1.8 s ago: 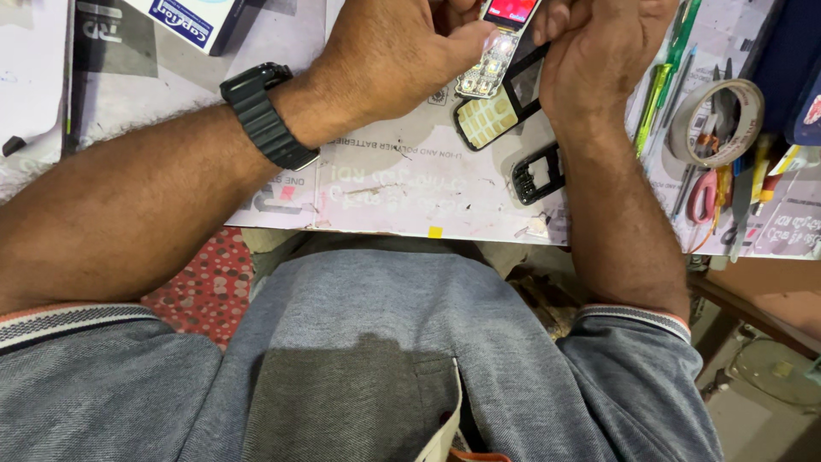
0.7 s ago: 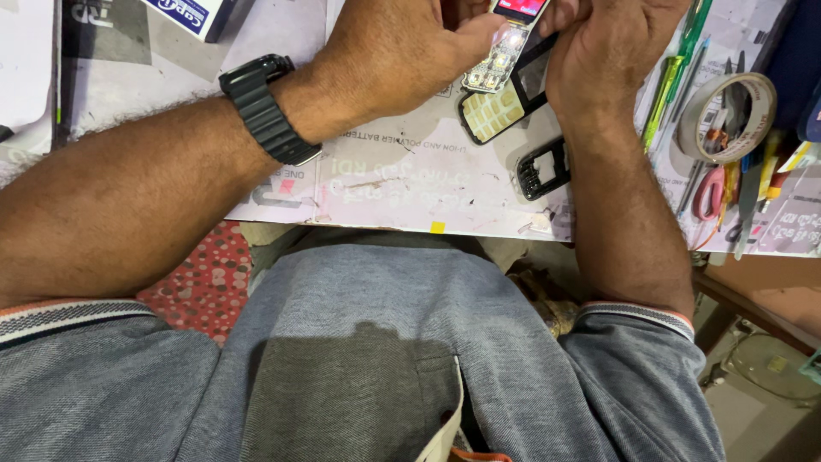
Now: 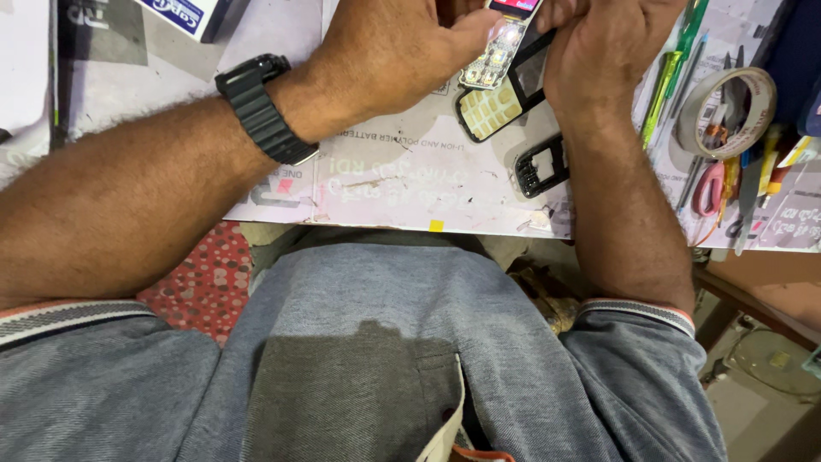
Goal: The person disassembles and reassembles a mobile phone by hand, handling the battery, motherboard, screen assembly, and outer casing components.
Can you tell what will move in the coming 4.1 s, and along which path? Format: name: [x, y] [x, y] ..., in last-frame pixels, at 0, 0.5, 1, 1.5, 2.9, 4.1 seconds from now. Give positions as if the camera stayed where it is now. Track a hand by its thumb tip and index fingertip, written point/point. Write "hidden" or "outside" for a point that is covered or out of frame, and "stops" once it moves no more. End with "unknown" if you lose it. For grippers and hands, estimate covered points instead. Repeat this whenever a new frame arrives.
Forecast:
phone motherboard with screen: [504, 26] outside outside outside outside outside
left hand: [499, 20]/[464, 43] outside outside outside outside outside
right hand: outside/[578, 8] outside [545, 8]/outside [523, 18]/outside [542, 19]/outside [511, 10]/outside

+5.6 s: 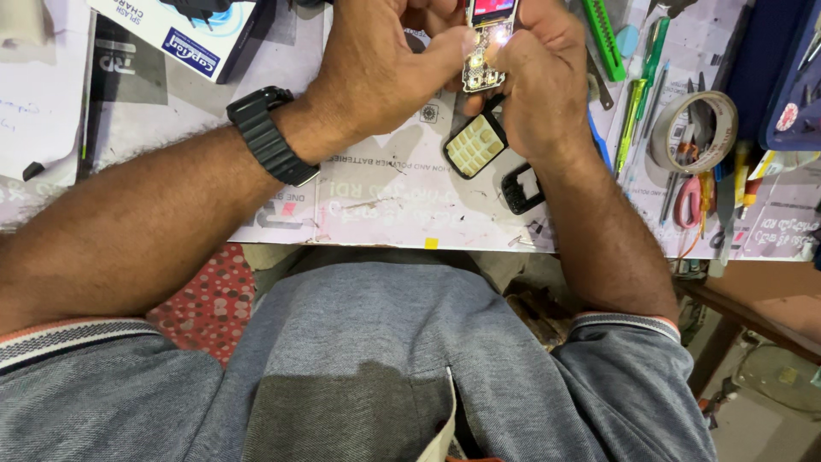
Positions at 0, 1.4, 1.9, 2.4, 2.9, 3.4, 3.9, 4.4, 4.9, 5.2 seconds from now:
left hand: [468, 37]/[452, 35] [473, 37]/[460, 45] [470, 31]/[466, 44] [471, 33]/[466, 38] [472, 34]/[445, 13] [476, 39]/outside [473, 22]/[465, 38] [476, 31]/[458, 37] [479, 32]/outside [478, 34]/outside
right hand: [498, 45]/[469, 39] [492, 48]/[467, 50] [473, 73]/[459, 42] [479, 69]/[461, 44] [478, 55]/[470, 16] [478, 63]/[466, 14] [490, 61]/[461, 54] [490, 64]/[471, 43] [483, 45]/[460, 18] [485, 42]/[461, 7]

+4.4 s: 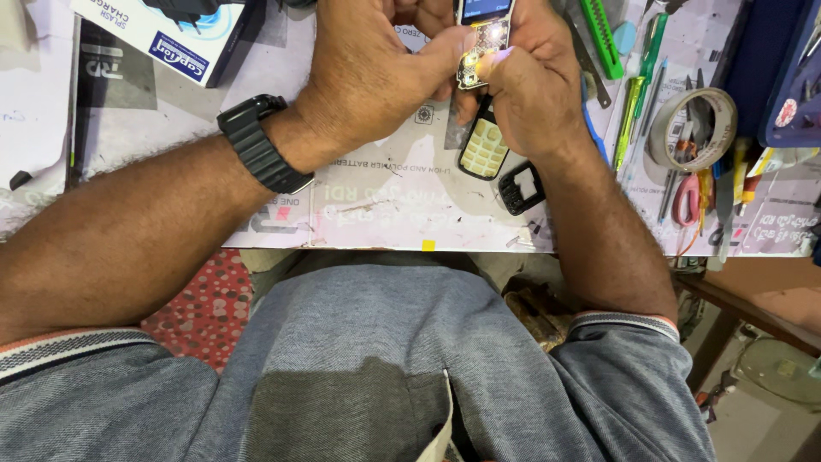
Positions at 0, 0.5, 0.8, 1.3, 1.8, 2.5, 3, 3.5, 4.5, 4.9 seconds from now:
left hand: [470, 27]/[452, 33] [474, 28]/outside [473, 30]/outside [468, 19]/[454, 25] [470, 25]/[457, 31] [477, 26]/[432, 2] [465, 31]/[435, 4] [467, 23]/[463, 20] [470, 33]/[461, 33] [468, 35]/[466, 38]
right hand: [485, 60]/[466, 39] [478, 41]/[454, 13] [480, 38]/[455, 1] [498, 52]/[466, 42] [508, 61]/[467, 50] [512, 54]/[467, 14] [506, 61]/[463, 14] [479, 73]/[458, 61] [481, 80]/[467, 87] [478, 80]/[468, 78]

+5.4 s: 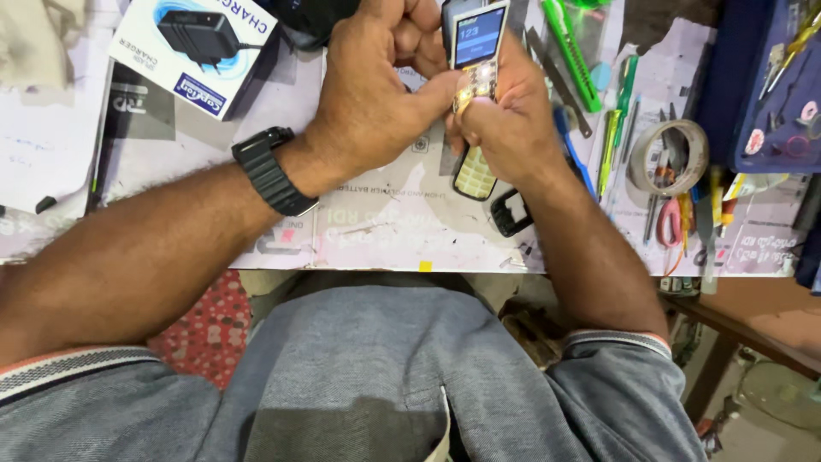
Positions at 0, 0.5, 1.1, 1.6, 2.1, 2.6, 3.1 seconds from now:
phone motherboard with screen: [477, 64] [475, 69] [463, 51] [442, 51] [459, 60] [450, 66] [444, 65]
red phone battery: hidden hidden hidden [454, 55] [462, 70] stops
left hand: [460, 71]/[431, 38] [458, 71]/[430, 39] [447, 49]/[433, 55] [457, 48]/[437, 44] [465, 67]/[454, 55] [451, 81]/[415, 66] [446, 82]/[456, 42]
right hand: [465, 99]/[450, 49] [467, 114]/[444, 45] [464, 76]/[447, 37] [470, 75]/[455, 39] [489, 51]/[464, 53] [459, 80]/[483, 46] [448, 103]/[500, 31]

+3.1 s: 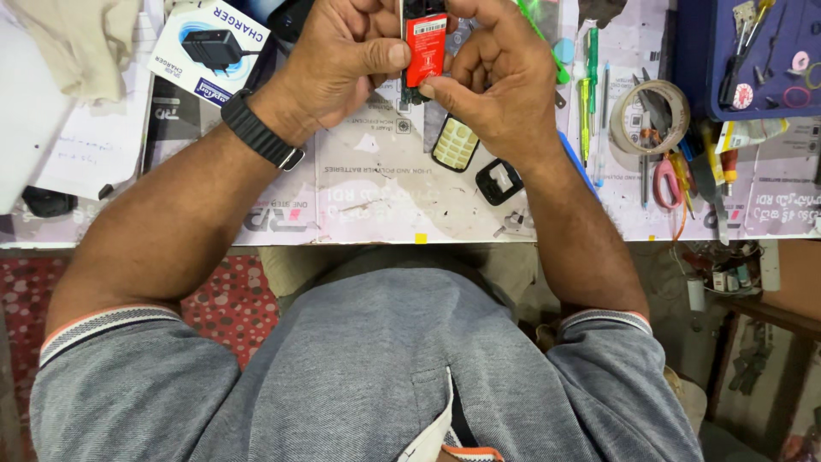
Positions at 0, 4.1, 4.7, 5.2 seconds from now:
phone motherboard with screen: [409, 45] hidden [420, 100] [423, 96]

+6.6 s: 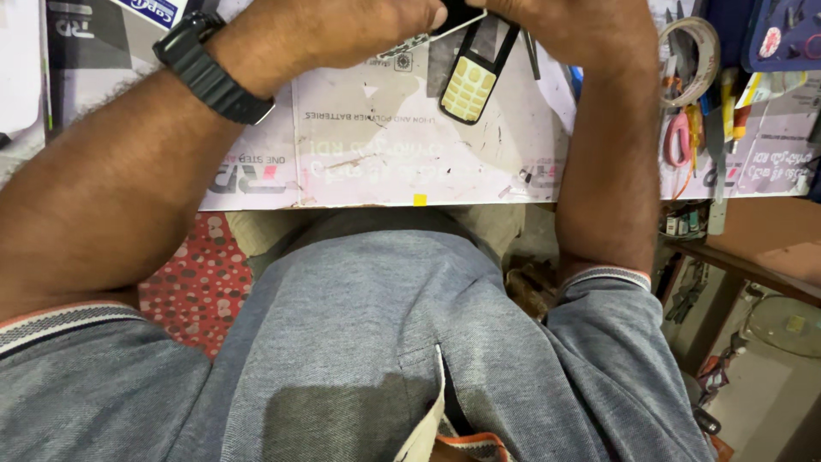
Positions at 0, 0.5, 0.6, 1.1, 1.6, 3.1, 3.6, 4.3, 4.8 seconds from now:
phone motherboard with screen: [430, 33] outside outside outside outside outside outside outside outside
left hand: [443, 20]/[431, 20] outside outside outside outside outside outside outside outside

